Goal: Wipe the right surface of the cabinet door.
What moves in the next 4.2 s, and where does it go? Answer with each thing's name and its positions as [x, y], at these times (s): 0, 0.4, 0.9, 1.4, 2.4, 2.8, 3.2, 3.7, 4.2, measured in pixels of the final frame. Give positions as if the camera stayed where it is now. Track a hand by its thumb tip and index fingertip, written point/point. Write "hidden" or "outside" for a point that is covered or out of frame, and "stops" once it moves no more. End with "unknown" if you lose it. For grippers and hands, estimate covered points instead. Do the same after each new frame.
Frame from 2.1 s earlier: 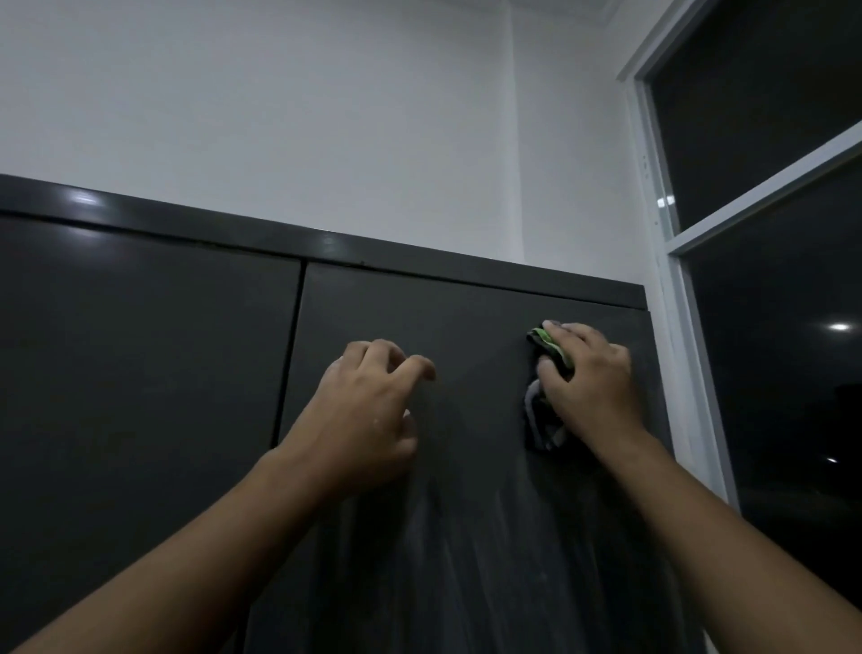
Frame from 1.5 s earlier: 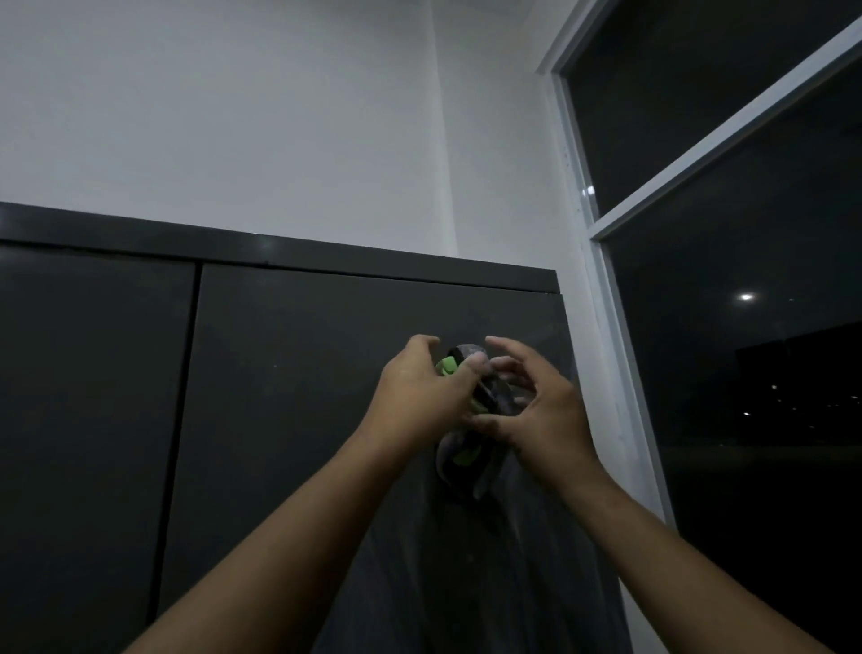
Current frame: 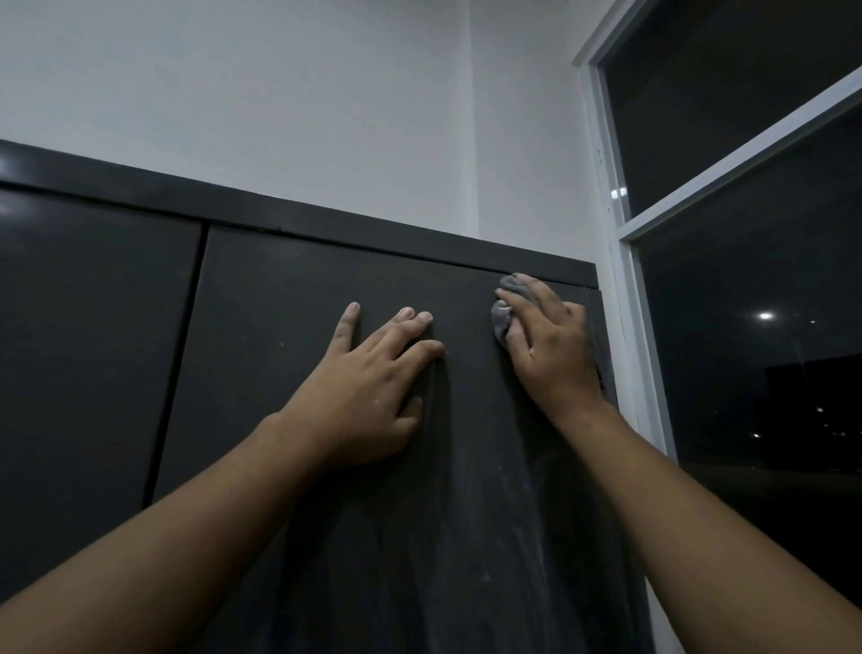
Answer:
gray and green cleaning cloth: [513, 309] [577, 342] [575, 406] [612, 461] [534, 334] [305, 315] [261, 395] [246, 437] [502, 340]
left hand: [424, 396]/[445, 337] [423, 396]/[445, 338] [425, 398]/[448, 344] [426, 400]/[449, 346] [388, 408]/[416, 364] [216, 340]/[235, 288] [138, 390]/[193, 314] [166, 382]/[200, 315] [269, 418]/[293, 349]
right hand: [515, 322]/[504, 291] [592, 335]/[590, 304] [579, 420]/[573, 371] [603, 450]/[608, 413] [539, 330]/[540, 302] [304, 321]/[297, 284] [267, 410]/[242, 383] [237, 452]/[216, 421] [506, 338]/[500, 306]

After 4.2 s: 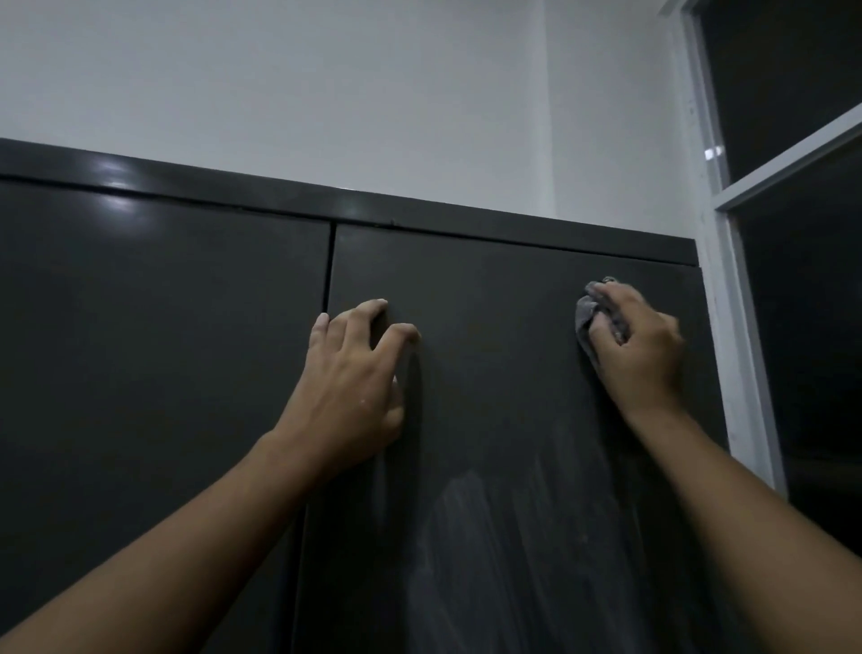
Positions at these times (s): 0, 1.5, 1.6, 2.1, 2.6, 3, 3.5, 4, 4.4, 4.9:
gray and green cleaning cloth: [597, 320] [668, 438] [624, 480] [704, 457] [716, 462] [739, 485] [537, 465] [511, 422] [400, 572] [489, 445]
left hand: [394, 387]/[410, 329] [534, 419]/[555, 369] [537, 418]/[559, 367] [556, 412]/[577, 363] [552, 412]/[572, 369] [531, 418]/[558, 375] [453, 416]/[479, 368] [394, 434]/[433, 387] [372, 437]/[413, 389] [376, 443]/[413, 394]
right hand: [601, 318]/[595, 286] [672, 442]/[662, 405] [635, 497]/[616, 465] [702, 460]/[697, 420] [711, 459]/[710, 421] [732, 467]/[723, 432] [537, 480]/[525, 445] [514, 421]/[505, 383] [390, 584]/[370, 571] [486, 451]/[474, 411]

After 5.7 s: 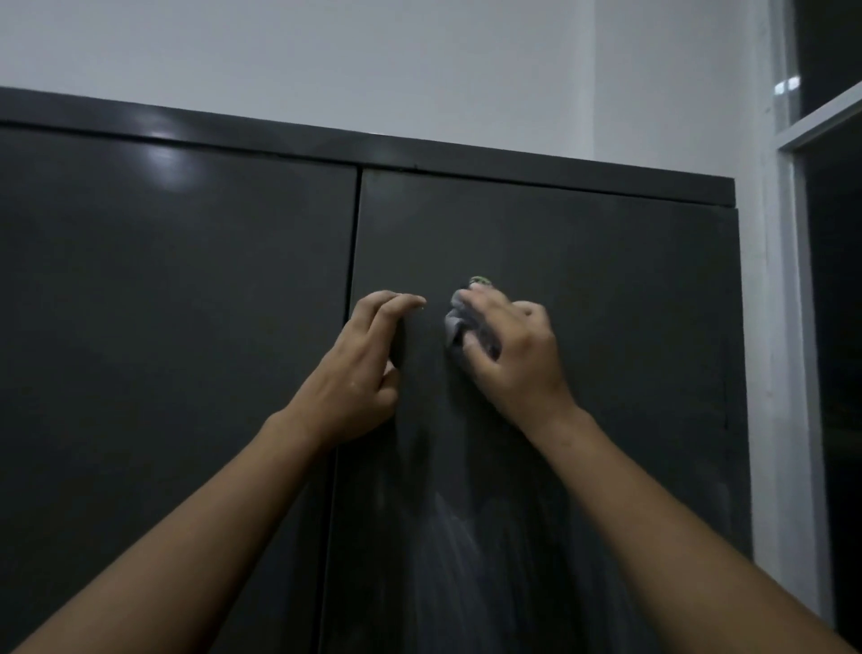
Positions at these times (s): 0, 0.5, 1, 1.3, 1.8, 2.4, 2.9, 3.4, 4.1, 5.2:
gray and green cleaning cloth: [469, 324] [462, 395] [476, 365] [409, 291] [485, 340] [369, 235] [541, 413] [618, 299] [699, 371] [697, 409]
left hand: [397, 368]/[421, 300] [444, 404]/[448, 319] [501, 351]/[484, 320] [412, 310]/[408, 276] [494, 361]/[492, 321] [373, 239]/[365, 215] [549, 427]/[557, 397] [620, 311]/[631, 280] [707, 388]/[710, 362] [705, 415]/[714, 391]
right hand: [471, 334]/[463, 293] [440, 373]/[464, 336] [485, 349]/[487, 337] [521, 375]/[495, 360] [557, 347]/[544, 292] [558, 343]/[551, 293] [626, 358]/[597, 318] [699, 360]/[729, 327] [750, 442]/[728, 399] [753, 465]/[734, 432]

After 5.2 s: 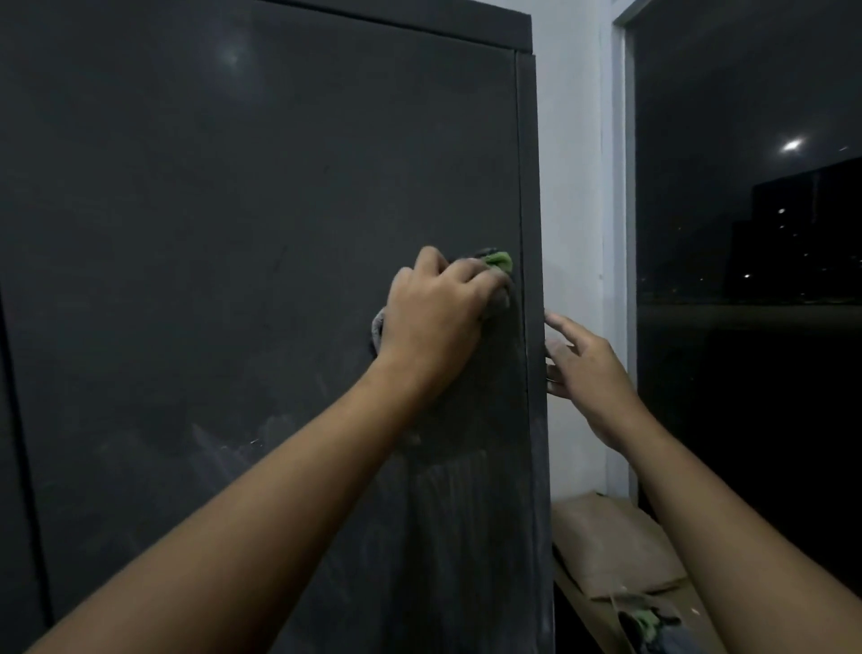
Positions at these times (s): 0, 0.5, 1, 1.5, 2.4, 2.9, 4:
gray and green cleaning cloth: [486, 285] [414, 343] [356, 402] [121, 212] [88, 395] [44, 433] [251, 481]
left hand: [491, 289]/[502, 263] [410, 359]/[423, 337] [351, 431]/[367, 399] [127, 213]/[122, 189] [79, 409]/[86, 382] [29, 448]/[41, 424] [263, 504]/[262, 461]
right hand: [547, 334]/[534, 306] [473, 350]/[478, 283] [407, 354]/[403, 279] [387, 380]/[365, 310] [246, 435]/[212, 360] [217, 463]/[169, 392] [316, 397]/[269, 367]

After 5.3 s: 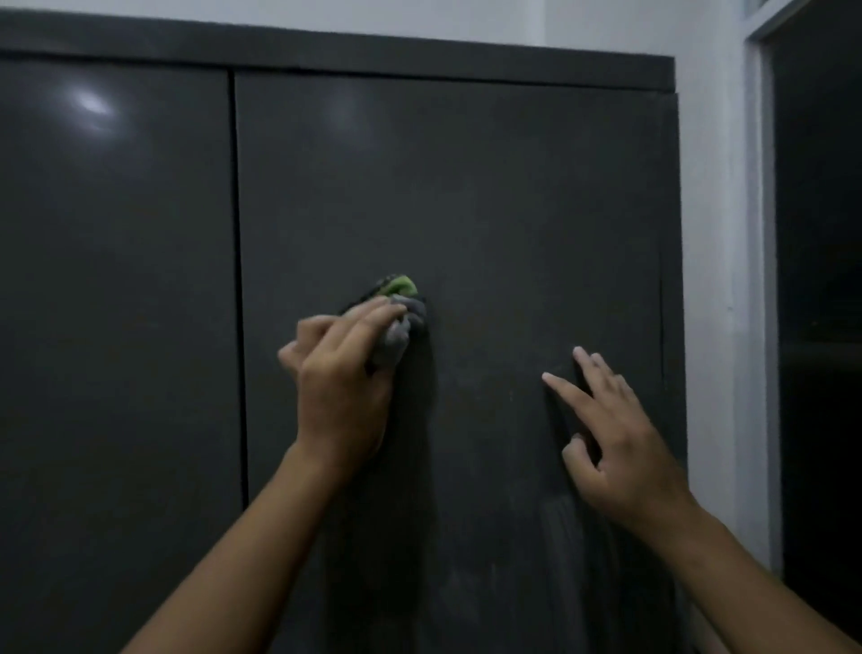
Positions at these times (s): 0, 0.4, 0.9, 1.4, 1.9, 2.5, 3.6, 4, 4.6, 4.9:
gray and green cleaning cloth: [393, 321] [547, 373] [579, 420] [531, 464] [663, 410] [661, 405] [478, 448] [485, 264] [379, 253] [254, 351]
left hand: [389, 337]/[393, 308] [553, 414]/[554, 350] [525, 439]/[556, 374] [485, 439]/[515, 379] [487, 473]/[511, 413] [480, 467]/[505, 418] [411, 421]/[423, 359] [335, 429]/[357, 363] [250, 440]/[269, 363] [210, 441]/[230, 373]
right hand: [574, 439]/[547, 373] [536, 464]/[557, 357] [584, 435]/[576, 371] [533, 468]/[517, 450] [671, 430]/[658, 384] [652, 427]/[653, 378] [496, 468]/[457, 460] [493, 290]/[477, 240] [406, 276]/[375, 244] [290, 373]/[247, 363]

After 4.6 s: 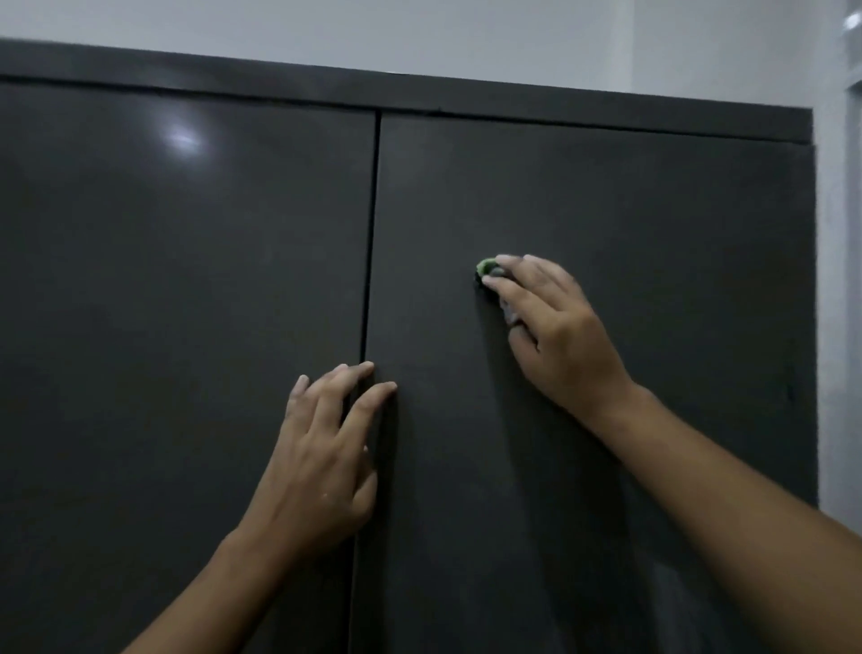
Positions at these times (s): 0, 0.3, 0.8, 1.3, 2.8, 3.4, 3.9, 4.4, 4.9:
gray and green cleaning cloth: [500, 289] [375, 374] [238, 280] [269, 210] outside outside [678, 544] [627, 643] outside
left hand: [364, 462]/[384, 387] [332, 460]/[349, 394] [189, 410]/[191, 335] [160, 438]/[165, 352] [294, 640]/[319, 554] [323, 653]/[347, 578] [476, 612]/[501, 533] [552, 633]/[568, 551] [561, 621]/[577, 551]
right hand: [524, 313]/[496, 279] [408, 400]/[366, 385] [254, 334]/[233, 290] [290, 244]/[267, 212] outside outside [688, 566]/[671, 520] outside outside

